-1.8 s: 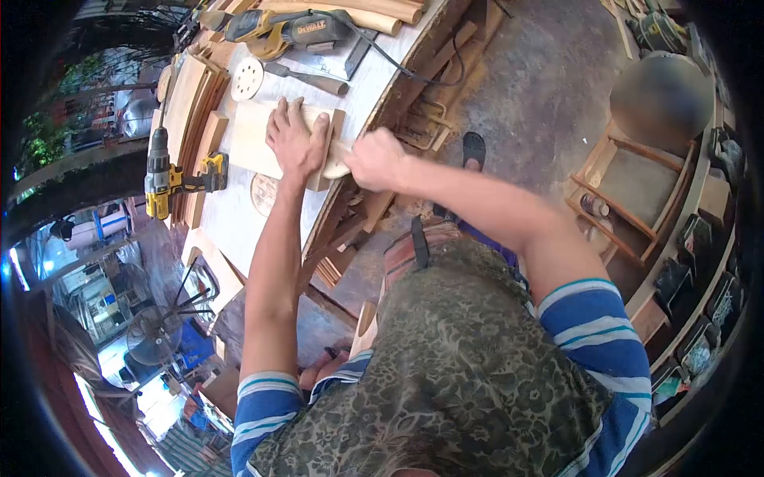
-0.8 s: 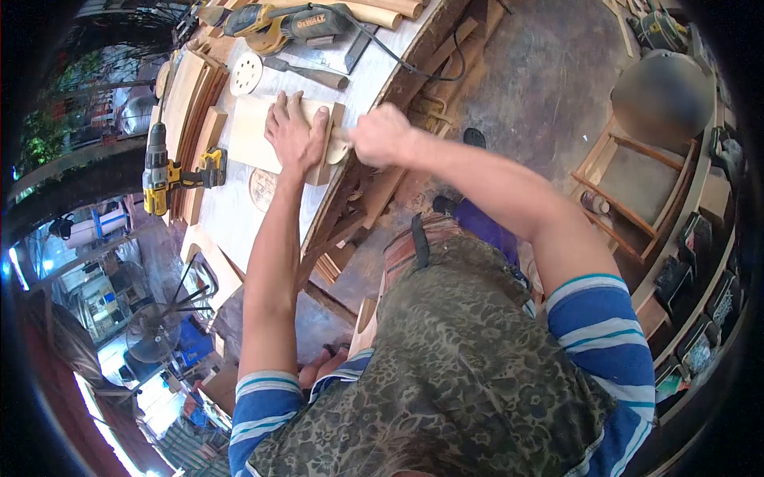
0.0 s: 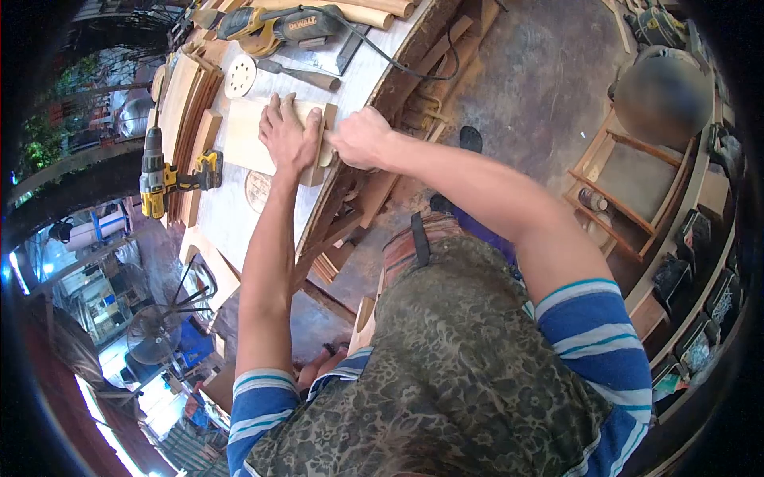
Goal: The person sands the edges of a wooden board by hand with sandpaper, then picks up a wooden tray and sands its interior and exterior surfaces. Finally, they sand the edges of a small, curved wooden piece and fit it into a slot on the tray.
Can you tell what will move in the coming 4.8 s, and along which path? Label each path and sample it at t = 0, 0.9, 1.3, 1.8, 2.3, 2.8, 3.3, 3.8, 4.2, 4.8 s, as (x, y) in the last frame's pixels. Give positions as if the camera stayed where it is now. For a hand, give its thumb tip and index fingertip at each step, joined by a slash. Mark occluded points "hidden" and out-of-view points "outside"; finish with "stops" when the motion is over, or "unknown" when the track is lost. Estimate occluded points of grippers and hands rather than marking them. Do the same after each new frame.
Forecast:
shallow wooden tray: (278, 140) (277, 139) (278, 140) (266, 147) (268, 145) (251, 183) (266, 184) (262, 180) (261, 171) (243, 142)
folded sandpaper disc: (327, 149) (330, 151) (332, 148) (519, 175) (553, 206) (563, 125) (543, 88) (544, 110) (538, 100) (463, 50)
left hand: (318, 111)/(289, 94) (317, 111)/(289, 94) (317, 112)/(289, 95) (337, 155)/(324, 139) (357, 164)/(320, 145) (289, 207)/(271, 184) (297, 205)/(291, 205) (294, 210)/(295, 212) (288, 209)/(292, 214) (235, 171)/(217, 149)
right hand: (342, 143)/(333, 136) (348, 156)/(346, 150) (348, 147)/(355, 145) (527, 194)/(521, 170) (559, 215)/(564, 219) (570, 132)/(566, 133) (554, 97)/(544, 91) (557, 120)/(549, 115) (548, 110)/(545, 113) (489, 53)/(474, 41)

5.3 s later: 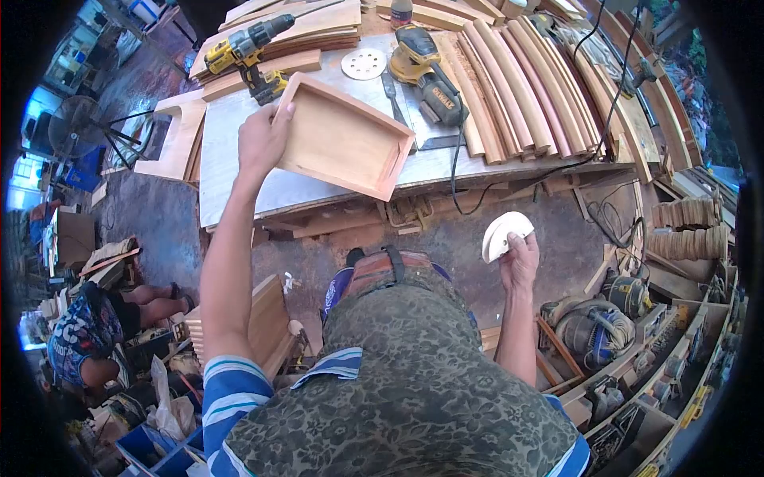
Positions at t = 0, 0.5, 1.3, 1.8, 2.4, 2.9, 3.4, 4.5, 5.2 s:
shallow wooden tray: (343, 137) (327, 139) (334, 171) (332, 165) stops
folded sandpaper disc: (506, 235) (466, 214) (444, 210) (427, 227) (456, 237) (424, 204) (395, 179) (403, 178) (399, 167)
left hand: (293, 103)/(281, 116) (310, 100)/(292, 99) (276, 152)/(268, 160) (412, 237)/(406, 230) (449, 237)/(435, 236) (336, 149)/(322, 130) (339, 133)/(342, 126) (352, 131)/(345, 124) (352, 130)/(344, 123)
right hand: (511, 234)/(517, 218) (468, 210)/(465, 204) (446, 207)/(449, 201) (436, 230)/(439, 212) (459, 225)/(454, 224) (416, 185)/(420, 191) (377, 180)/(394, 188) (382, 180)/(412, 177) (379, 174)/(412, 175)

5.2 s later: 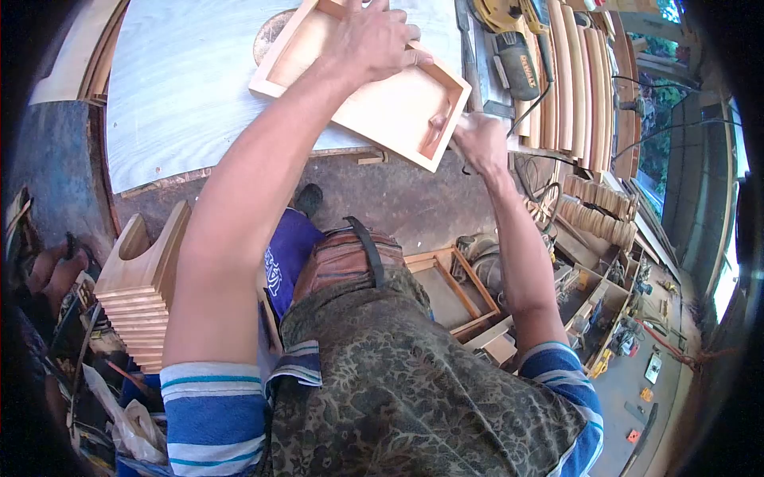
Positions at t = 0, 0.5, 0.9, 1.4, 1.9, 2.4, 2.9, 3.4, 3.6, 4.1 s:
right hand: (435, 127)/(461, 136) (442, 113)/(464, 129) (433, 122)/(455, 136) (439, 121)/(467, 129) (438, 123)/(463, 135) (441, 130)/(462, 140) (436, 131)/(460, 134) (438, 123)/(462, 131) (445, 111)/(470, 123) (448, 116)/(469, 125)

